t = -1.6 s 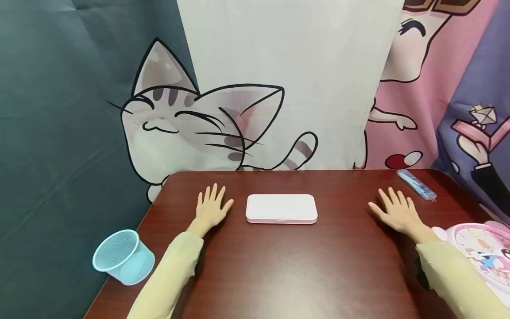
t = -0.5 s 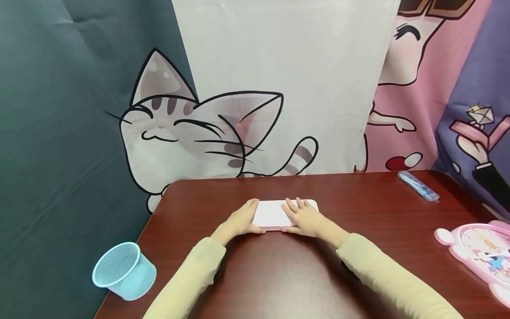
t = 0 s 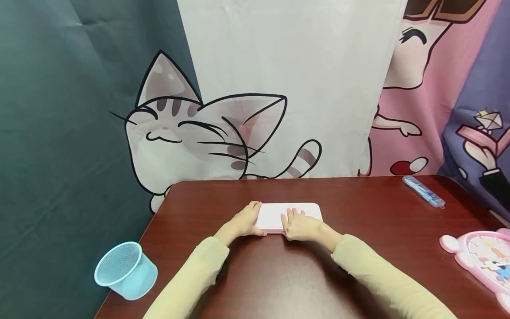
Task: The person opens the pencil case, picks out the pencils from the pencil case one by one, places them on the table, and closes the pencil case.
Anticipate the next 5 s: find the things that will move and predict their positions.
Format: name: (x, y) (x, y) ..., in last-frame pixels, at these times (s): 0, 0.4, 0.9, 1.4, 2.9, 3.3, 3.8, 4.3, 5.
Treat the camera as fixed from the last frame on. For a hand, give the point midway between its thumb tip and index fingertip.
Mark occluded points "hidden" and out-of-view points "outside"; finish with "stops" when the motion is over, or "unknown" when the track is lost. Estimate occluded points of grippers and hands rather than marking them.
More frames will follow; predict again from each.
blue striped pencil: hidden hidden hidden hidden (315, 200) (351, 200) stops
left hand: (264, 219) (264, 219) (258, 198) (260, 201) (260, 207) stops
right hand: (284, 223) (285, 223) (315, 203) (319, 197) (340, 202) (380, 202) (377, 207) (379, 203) (310, 211)

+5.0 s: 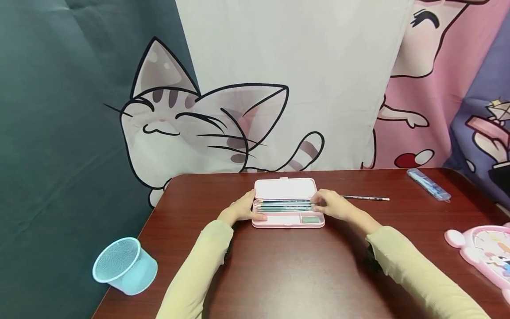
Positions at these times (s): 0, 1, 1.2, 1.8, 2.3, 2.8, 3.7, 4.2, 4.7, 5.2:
teal striped pencil: hidden (307, 198) (324, 195) (351, 199) stops
dark blue striped pencil: hidden hidden hidden hidden hidden hidden (286, 208) (307, 200) (346, 197) (356, 201)
right hand: (312, 206) (327, 197) (349, 196) (377, 202) (378, 201) (346, 199) (307, 212) (323, 202) (369, 199) (380, 204)

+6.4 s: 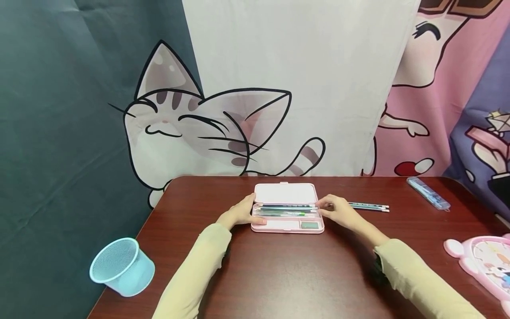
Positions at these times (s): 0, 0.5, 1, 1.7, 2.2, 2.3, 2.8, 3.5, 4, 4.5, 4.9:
dark blue striped pencil: hidden (288, 206) (300, 208) (350, 203) (355, 209) stops
green striped pencil: hidden hidden hidden hidden hidden hidden hidden (285, 212) (327, 201) (358, 211) (357, 212)
right hand: (318, 210) (306, 213) (316, 207) (374, 207) (377, 213) (377, 211) (333, 210) (308, 216) (352, 203) (383, 213) (381, 211)

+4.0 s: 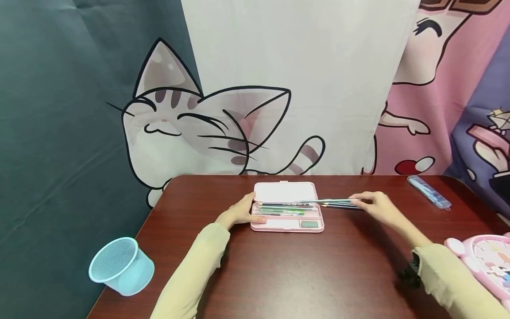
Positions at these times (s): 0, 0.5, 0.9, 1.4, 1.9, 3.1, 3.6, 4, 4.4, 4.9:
green striped pencil: (327, 200) (358, 210) stops
green striped pencil: hidden hidden hidden hidden (285, 207) (357, 215) stops
right hand: (352, 201) (384, 212) (381, 210) (320, 209) (308, 213) (383, 220) (380, 219) (342, 209) (307, 207) (309, 202)

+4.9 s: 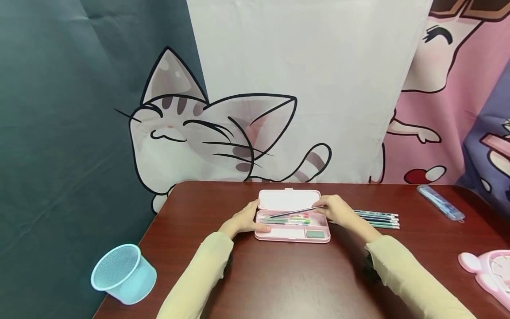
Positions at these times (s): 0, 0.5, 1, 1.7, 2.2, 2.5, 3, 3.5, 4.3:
dark purple patterned pencil: (297, 212) (344, 210) (370, 228) (363, 234) (363, 234) (363, 234) (363, 234) (363, 234) hidden
right hand: (315, 210) (367, 215) (399, 235) (355, 217) (325, 205) (327, 201) (329, 196) (331, 203) (322, 225)

